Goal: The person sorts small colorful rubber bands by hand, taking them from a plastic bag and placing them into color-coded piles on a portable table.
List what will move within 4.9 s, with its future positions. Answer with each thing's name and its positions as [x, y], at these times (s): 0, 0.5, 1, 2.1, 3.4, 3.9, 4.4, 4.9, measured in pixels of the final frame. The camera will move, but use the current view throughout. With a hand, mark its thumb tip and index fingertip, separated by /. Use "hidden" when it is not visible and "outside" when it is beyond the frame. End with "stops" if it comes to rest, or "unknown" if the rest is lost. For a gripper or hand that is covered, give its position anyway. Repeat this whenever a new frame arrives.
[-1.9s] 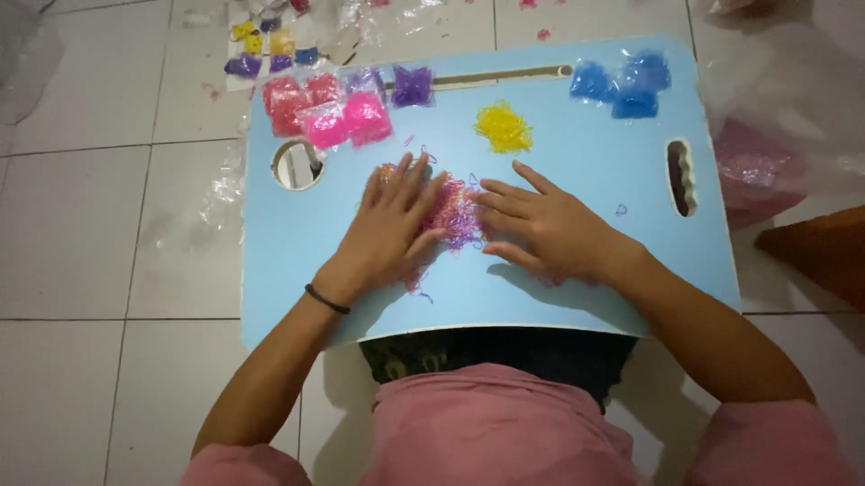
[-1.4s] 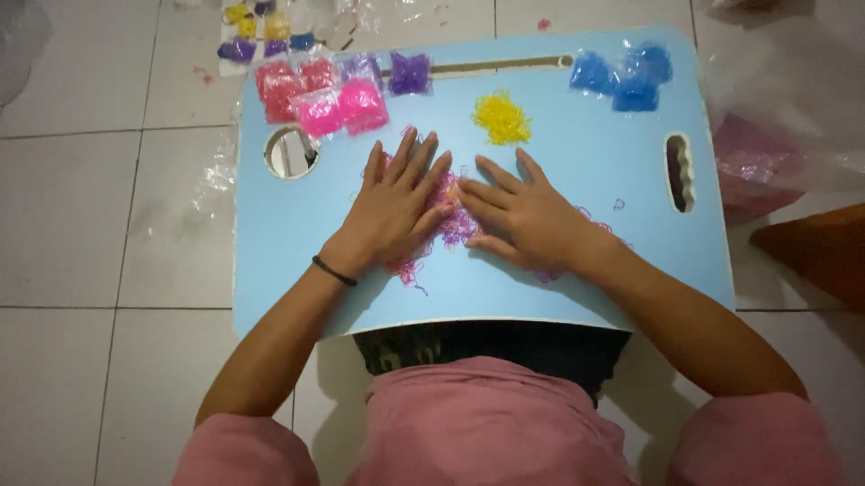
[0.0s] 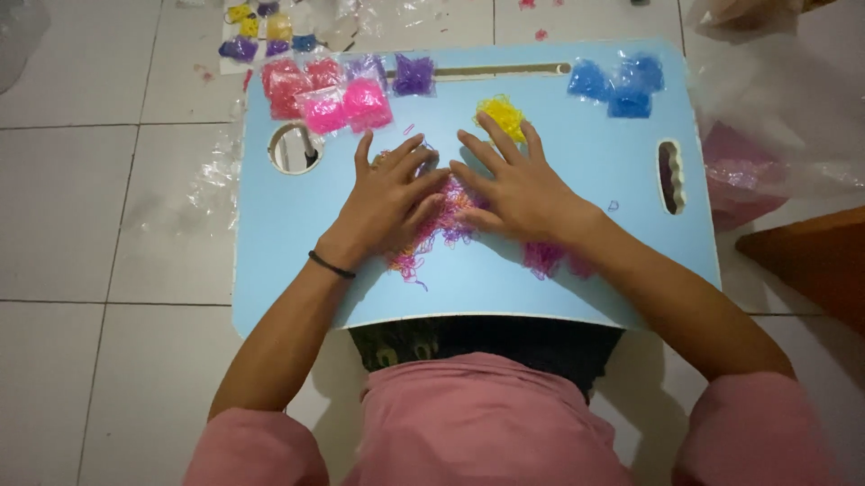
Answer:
left hand: [434, 192]/[441, 172] [436, 197]/[441, 176] [440, 195]/[443, 166] [433, 190]/[439, 180] [441, 208]/[459, 191] [440, 201]/[458, 182] [430, 190]/[445, 175] [433, 188]/[442, 179]
right hand: [461, 211]/[461, 174] [459, 208]/[458, 169] [485, 170]/[482, 157] [480, 200]/[461, 191] [480, 195]/[466, 186] [479, 199]/[465, 190] [475, 182]/[464, 168] [465, 195]/[453, 178]

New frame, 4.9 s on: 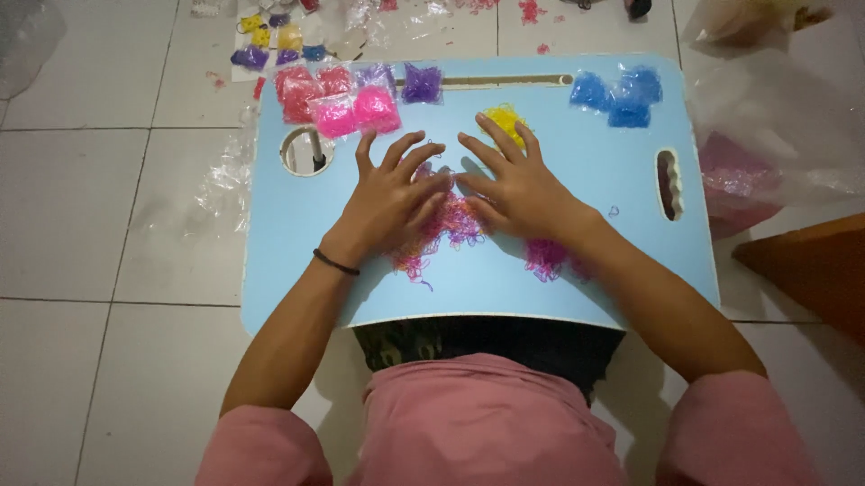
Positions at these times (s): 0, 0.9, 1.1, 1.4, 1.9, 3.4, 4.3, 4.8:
left hand: [440, 190]/[449, 182] [433, 188]/[441, 176] [425, 183]/[432, 170] [429, 182]/[432, 170] [430, 178]/[434, 163] [424, 180]/[441, 166] [434, 182]/[443, 161] [455, 208]/[471, 182]
right hand: [470, 198]/[459, 182] [474, 188]/[471, 175] [477, 182]/[481, 166] [472, 182]/[474, 163] [460, 200]/[452, 166] [493, 168]/[472, 157] [502, 154]/[499, 121] [504, 157]/[492, 142]

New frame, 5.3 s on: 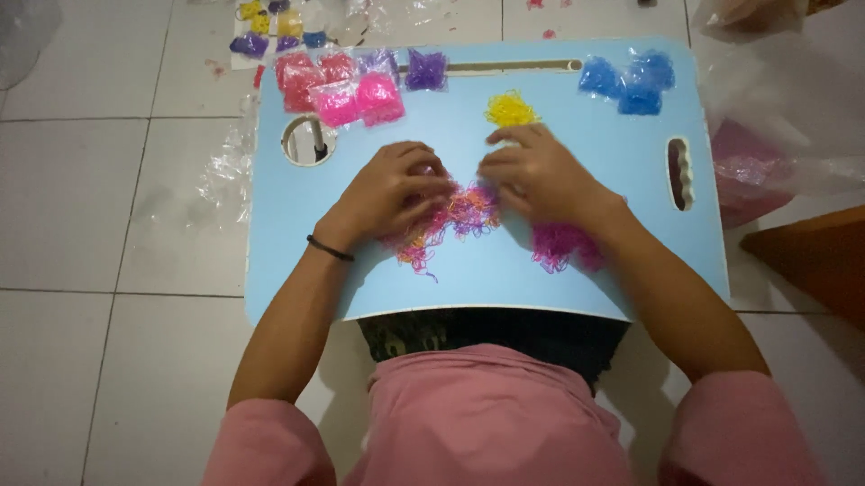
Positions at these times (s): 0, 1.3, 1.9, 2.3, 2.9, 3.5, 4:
right hand: [496, 181]/[480, 176] [481, 197]/[466, 188] [479, 194]/[464, 186] [482, 187]/[475, 182] [488, 185]/[469, 178] [500, 175]/[494, 163] [477, 192]/[462, 185]

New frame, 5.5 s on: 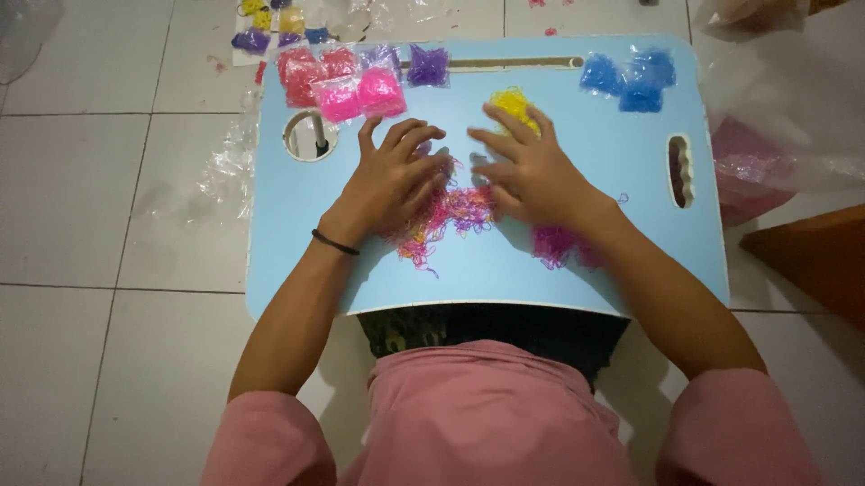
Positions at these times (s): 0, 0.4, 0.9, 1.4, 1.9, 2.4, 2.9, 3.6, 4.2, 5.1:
left hand: [435, 174]/[450, 163] [432, 175]/[453, 164] [434, 184]/[458, 171] [424, 185]/[447, 172] [418, 175]/[437, 169] [424, 183]/[446, 174] [433, 185]/[453, 172] [425, 185]/[436, 186] [432, 190]/[446, 190] [432, 189]/[461, 172]
right hand: [489, 183]/[474, 174] [485, 185]/[464, 173] [485, 190]/[476, 189] [502, 167]/[501, 163] [484, 197]/[469, 195] [479, 195]/[463, 193] [509, 143]/[505, 142] [478, 198]/[472, 193] [482, 187]/[477, 181] [489, 176]/[478, 170]

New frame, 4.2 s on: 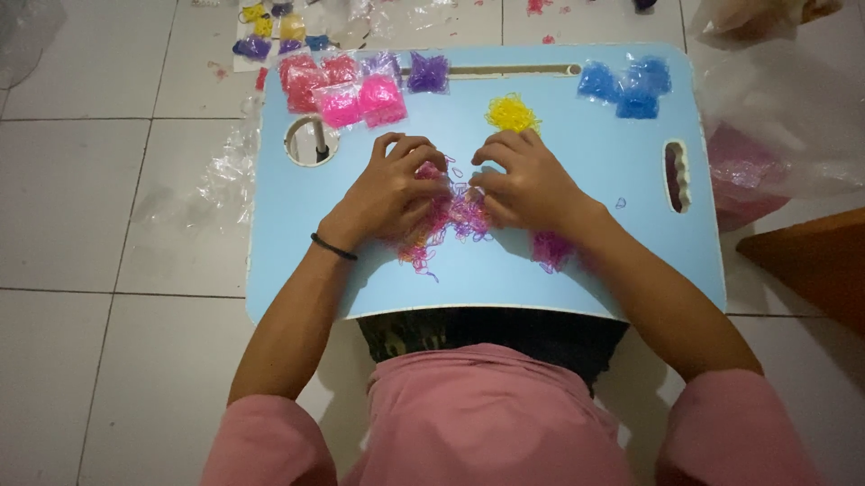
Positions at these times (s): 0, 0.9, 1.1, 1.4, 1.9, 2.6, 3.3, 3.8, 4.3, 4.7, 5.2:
left hand: [431, 194]/[445, 194] [432, 193]/[460, 176] [442, 191]/[459, 176] [436, 187]/[457, 169] [439, 176]/[458, 162] [444, 192]/[458, 185] [440, 193]/[458, 189] [436, 193]/[458, 182] [432, 191]/[458, 173] [430, 178]/[452, 154] [431, 169]/[444, 163]
right hand: [480, 191]/[476, 185] [488, 180]/[476, 174] [491, 183]/[476, 178] [497, 183]/[478, 175] [498, 195]/[481, 180] [494, 195]/[474, 184] [507, 181]/[487, 170] [498, 192]/[474, 180] [492, 189]/[472, 178] [501, 173]/[486, 166] [476, 190]/[460, 175]

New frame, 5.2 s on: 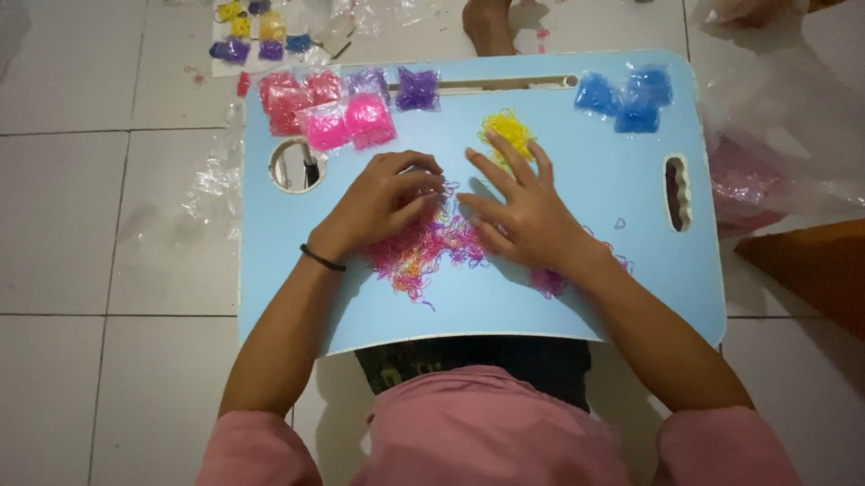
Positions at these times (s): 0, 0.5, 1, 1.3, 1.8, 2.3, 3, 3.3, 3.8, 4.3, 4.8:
left hand: [428, 197]/[441, 189] [423, 214]/[437, 203] [419, 208]/[443, 194] [422, 206]/[445, 195] [435, 211]/[462, 195] [442, 220]/[471, 207] [420, 215]/[444, 209] [420, 212]/[432, 212] [417, 205]/[441, 199] [423, 202]/[451, 188] [436, 200]/[457, 174]
right hand: [474, 216]/[457, 201] [471, 207]/[472, 198] [464, 224]/[458, 210] [477, 208]/[474, 194] [483, 210]/[480, 199] [495, 204]/[487, 197] [474, 219]/[457, 207] [468, 233]/[460, 225] [476, 213]/[473, 199] [488, 196]/[485, 181] [477, 194]/[478, 174]

